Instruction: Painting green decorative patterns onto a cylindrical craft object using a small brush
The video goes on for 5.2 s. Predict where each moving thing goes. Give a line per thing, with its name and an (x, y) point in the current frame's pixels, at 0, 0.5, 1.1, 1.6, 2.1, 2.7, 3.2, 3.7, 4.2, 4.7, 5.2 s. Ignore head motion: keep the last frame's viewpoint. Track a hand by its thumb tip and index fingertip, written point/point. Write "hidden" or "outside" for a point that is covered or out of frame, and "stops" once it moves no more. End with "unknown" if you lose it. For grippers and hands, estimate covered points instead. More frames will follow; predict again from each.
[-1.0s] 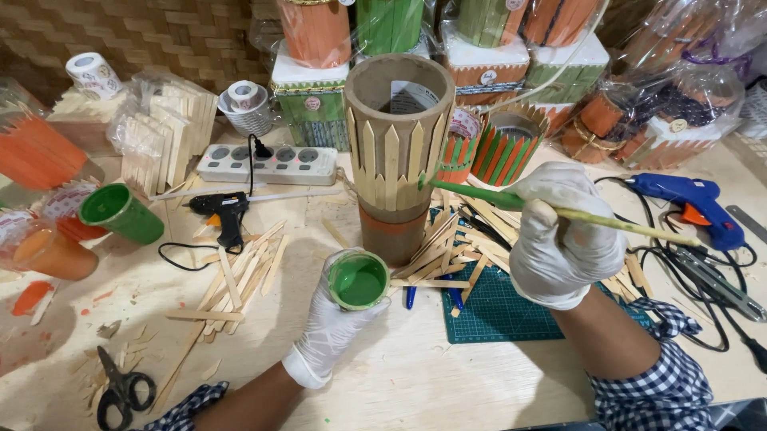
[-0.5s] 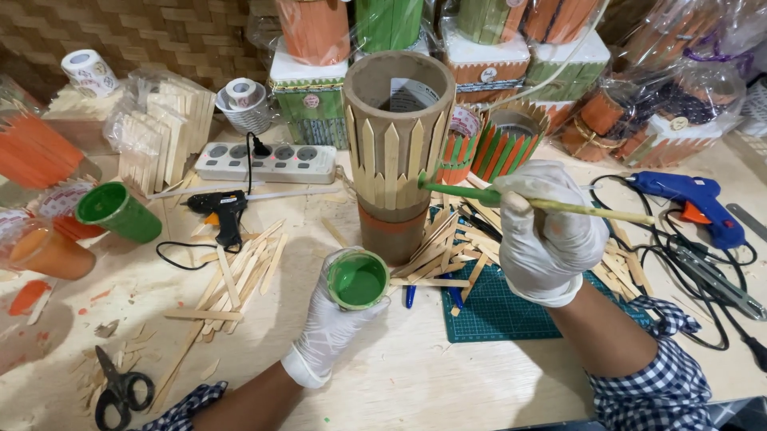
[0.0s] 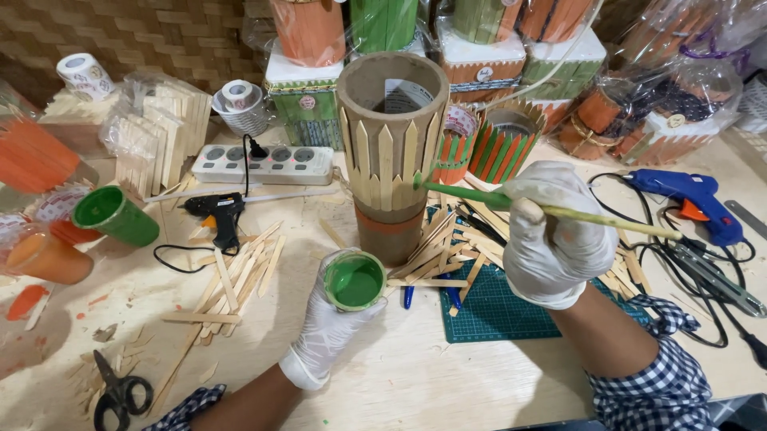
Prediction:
green-stained paintbrush: (546, 210) (549, 212) (403, 267) (387, 268) (456, 226) (542, 185) (558, 187) (537, 192) (524, 195) stops
small cup of green paint: (354, 283) (353, 283) (368, 301) (365, 303) (365, 298) (358, 292) stops
left hand: (387, 304)/(358, 254) (386, 303)/(356, 253) (399, 318)/(367, 266) (397, 318)/(367, 270) (399, 318)/(367, 265) (390, 312)/(359, 260) stops
right hand: (526, 204)/(548, 192) (529, 207)/(563, 200) (379, 271)/(379, 263) (365, 271)/(367, 271) (434, 223)/(431, 226) (520, 173)/(528, 182) (545, 173)/(571, 175) (522, 180)/(551, 194) (506, 182)/(521, 194) (509, 179)/(534, 227) (505, 177)/(531, 224)

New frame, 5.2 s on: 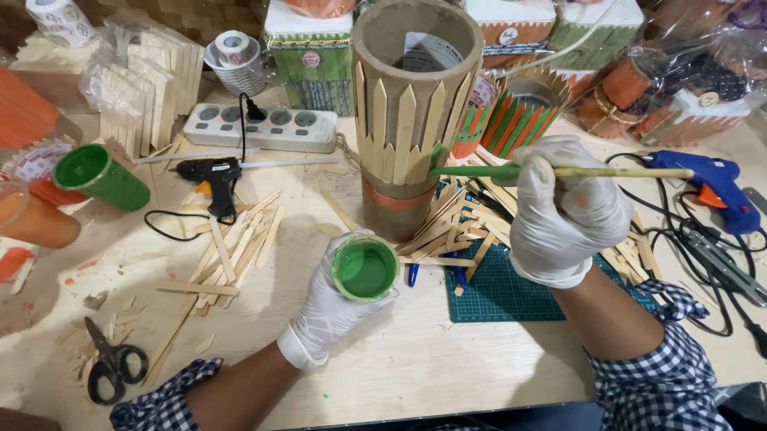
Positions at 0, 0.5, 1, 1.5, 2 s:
green-stained paintbrush: (561, 172) (582, 179) (578, 179) (567, 180) (556, 179)
right hand: (540, 153)/(564, 207) (559, 160)/(606, 175) (559, 163)/(558, 165) (546, 162)/(581, 174) (533, 161)/(575, 170)

